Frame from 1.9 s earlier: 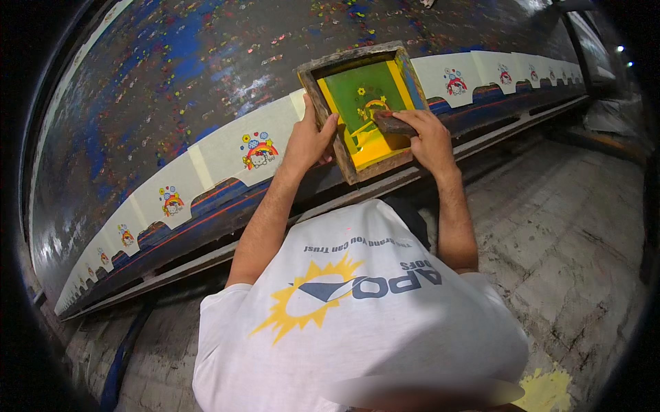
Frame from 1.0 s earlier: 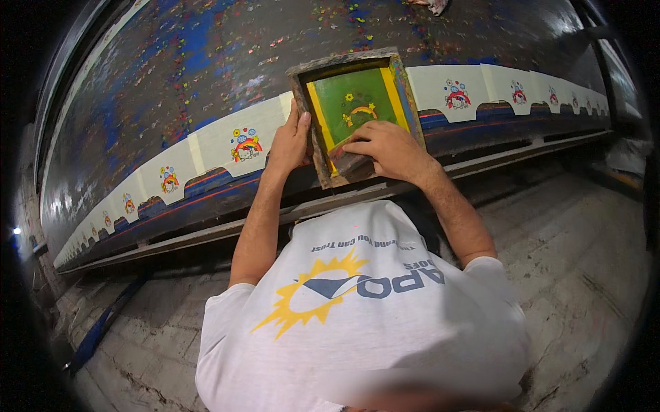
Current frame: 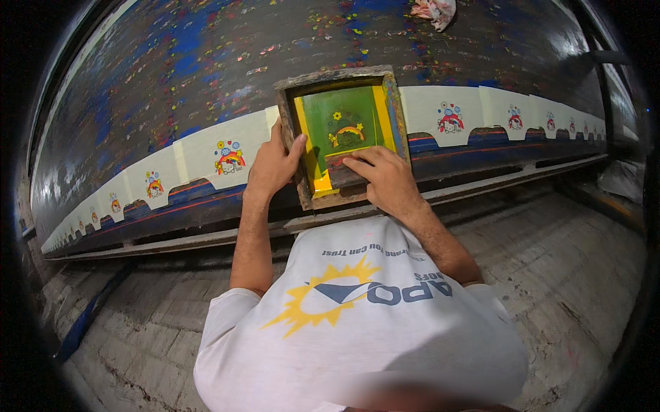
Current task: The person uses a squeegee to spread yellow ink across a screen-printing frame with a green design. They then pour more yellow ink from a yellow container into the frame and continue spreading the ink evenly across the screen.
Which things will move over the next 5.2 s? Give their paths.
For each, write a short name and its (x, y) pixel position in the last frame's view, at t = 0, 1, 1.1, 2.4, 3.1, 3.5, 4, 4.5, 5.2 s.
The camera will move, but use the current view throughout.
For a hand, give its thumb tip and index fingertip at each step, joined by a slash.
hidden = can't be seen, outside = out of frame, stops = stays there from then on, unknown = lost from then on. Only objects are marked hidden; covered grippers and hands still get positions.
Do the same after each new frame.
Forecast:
wooden screen-printing frame with green mesh: (343, 134) (434, 123) (434, 123) (440, 125) (444, 126) (498, 119) (494, 117) (497, 117) (502, 120)
wooden-handled squeegee: (350, 170) (449, 155) (449, 155) (441, 93) (451, 157) (504, 149) (509, 145) (510, 135) (508, 114)
left hand: (302, 139)/(280, 120) (403, 135)/(379, 94) (404, 136)/(380, 95) (410, 130)/(384, 92) (408, 134)/(383, 94) (466, 122)/(453, 86) (476, 122)/(462, 88) (480, 121)/(465, 86) (486, 123)/(463, 89)
right hand: (371, 178)/(349, 161) (462, 162)/(451, 147) (462, 163)/(451, 148) (458, 100)/(443, 85) (469, 165)/(455, 150) (515, 154)/(507, 142) (515, 152)/(510, 139) (517, 140)/(511, 130) (516, 119)/(508, 106)

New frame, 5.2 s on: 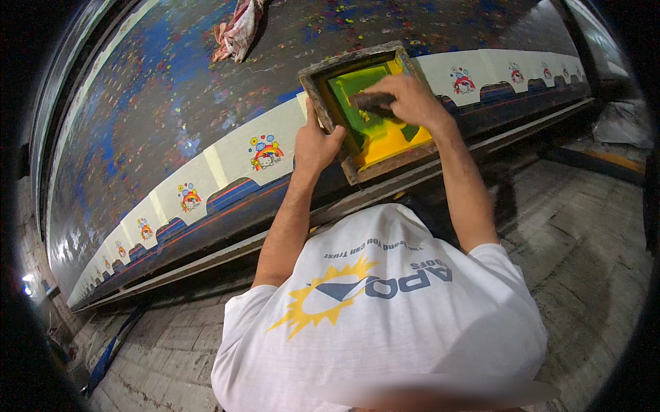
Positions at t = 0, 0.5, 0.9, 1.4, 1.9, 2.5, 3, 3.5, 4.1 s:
wooden screen-printing frame with green mesh: (371, 111) (372, 108) (440, 84) (442, 88) (445, 87) (451, 87) (455, 85) (502, 74) (498, 78)
wooden-handled squeegee: (372, 101) (382, 142) (454, 114) (465, 113) (460, 100) (450, 70) (465, 111) (514, 97) (520, 98)
left hand: (341, 127)/(305, 99) (332, 128)/(302, 97) (405, 102)/(376, 68) (416, 99)/(394, 69) (422, 100)/(399, 67) (432, 99)/(397, 68) (427, 98)/(394, 66) (477, 85)/(452, 57) (485, 85)/(467, 58)
right hand: (388, 102)/(367, 91) (405, 145)/(383, 133) (468, 120)/(455, 107) (477, 118)/(465, 106) (473, 106)/(460, 93) (462, 73)/(446, 62) (482, 119)/(465, 105) (524, 104)/(514, 92) (528, 106)/(520, 96)

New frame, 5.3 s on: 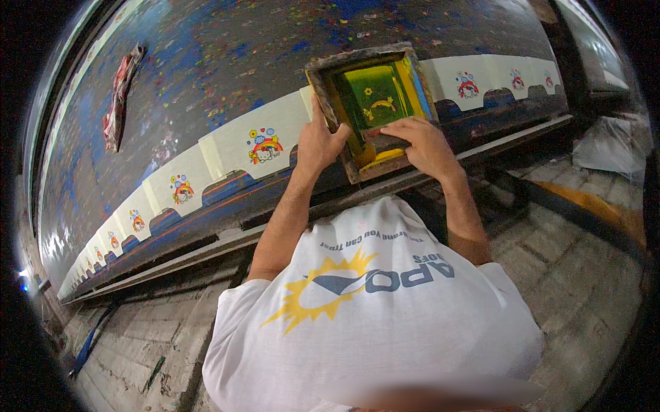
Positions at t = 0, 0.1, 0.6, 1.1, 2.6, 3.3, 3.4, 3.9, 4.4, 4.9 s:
wooden screen-printing frame with green mesh: (373, 109) (372, 109) (395, 100) (453, 89) (456, 91) (476, 84) (492, 82) (501, 83) stops
wooden-handled squeegee: (386, 138) (385, 141) (405, 136) (469, 118) (460, 82) (488, 112) (500, 108) (518, 105) (511, 85) (504, 70)
left hand: (345, 127)/(308, 96) (345, 126)/(307, 95) (359, 120)/(324, 85) (430, 100)/(406, 64) (436, 99)/(403, 67) (449, 97)/(422, 63) (470, 90)/(446, 55) (489, 89)/(469, 61) (488, 88)/(476, 57) (489, 90)/(467, 61)
right hand: (408, 143)/(385, 129) (409, 146)/(385, 132) (426, 142)/(409, 128) (483, 126)/(471, 113) (472, 84)/(460, 72) (499, 120)/(490, 104) (512, 116)/(503, 101) (526, 113)/(519, 100) (519, 91)/(511, 79) (514, 75)/(504, 64)

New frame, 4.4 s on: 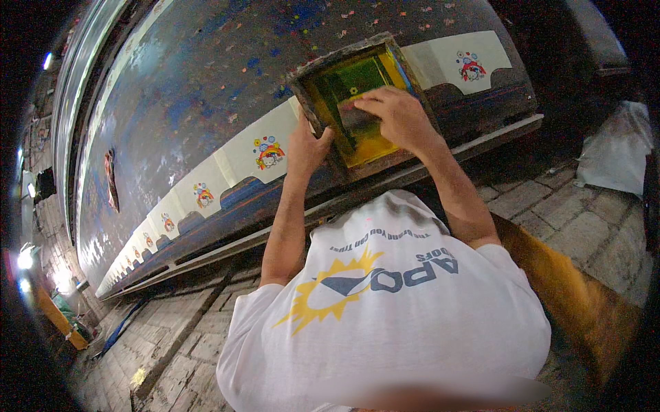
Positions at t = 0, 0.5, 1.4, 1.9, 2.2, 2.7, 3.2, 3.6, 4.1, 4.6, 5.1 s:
wooden screen-printing frame with green mesh: (365, 106) (366, 106) (433, 76) (449, 74) (450, 75) (451, 74) (451, 75) (457, 71) (458, 62) (542, 60) (565, 59)
wooden-handled squeegee: (360, 111) (357, 89) (448, 105) (472, 100) (474, 104) (449, 48) (472, 92) (480, 99) (481, 97) (557, 93) (576, 78)
left hand: (330, 126)/(301, 96) (337, 127)/(302, 100) (404, 98)/(366, 65) (426, 90)/(396, 64) (423, 88)/(404, 69) (424, 88)/(401, 63) (426, 92)/(391, 65) (433, 91)/(397, 62) (427, 86)/(395, 57) (525, 71)/(501, 41) (549, 56)/(530, 24)
right hand: (381, 113)/(359, 101) (377, 88)/(356, 79) (472, 114)/(452, 97) (489, 109)/(473, 92) (492, 113)/(476, 97) (463, 51)/(447, 38) (489, 100)/(473, 86) (494, 110)/(491, 81) (488, 107)/(492, 87) (559, 103)/(565, 88) (580, 87)/(583, 74)

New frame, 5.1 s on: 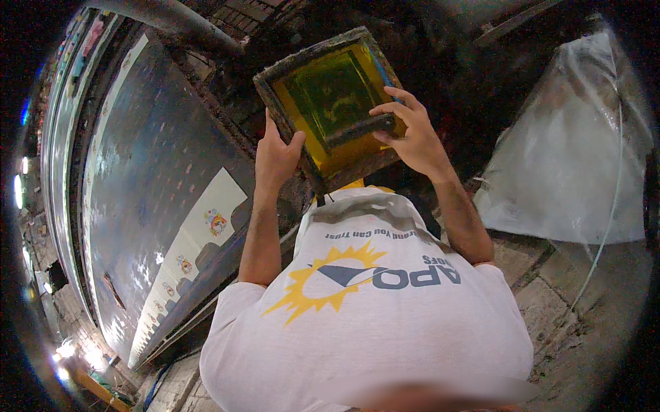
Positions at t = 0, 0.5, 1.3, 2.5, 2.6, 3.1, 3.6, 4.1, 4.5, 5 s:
wooden screen-printing frame with green mesh: (334, 110) (301, 63) outside outside outside outside outside outside outside hidden
wooden-handled squeegee: (359, 131) (320, 86) (261, 7) outside outside outside outside outside outside hidden
left hand: (300, 133)/(267, 105) (274, 94)/(251, 76) (231, 19)/(222, 14) outside/(203, 6) outside outside outside outside outside unknown
right hand: (376, 137)/(375, 112) (339, 91)/(334, 70) (275, 13)/outside outside outside outside outside unknown

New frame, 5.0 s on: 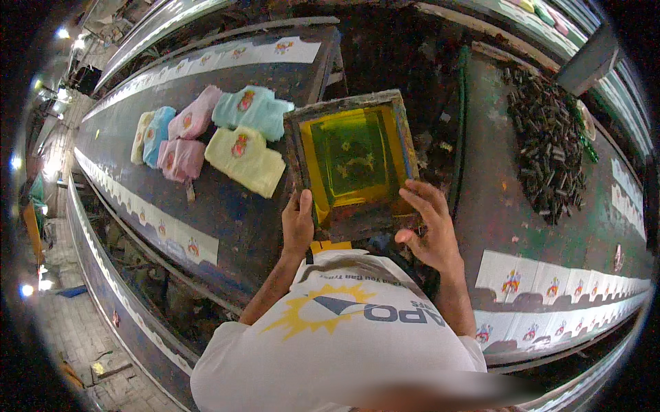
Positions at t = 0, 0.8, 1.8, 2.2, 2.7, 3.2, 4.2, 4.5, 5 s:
wooden screen-printing frame with green mesh: (352, 165) (354, 17) outside outside outside outside outside outside outside
wooden-handled squeegee: (360, 220) (359, 42) outside outside outside outside outside outside outside
left hand: (305, 190)/(311, 190) (321, 37)/(320, 43) outside outside unknown
right hand: (391, 238)/(403, 191) (392, 15)/(393, 14) outside outside outside outside outside outside outside

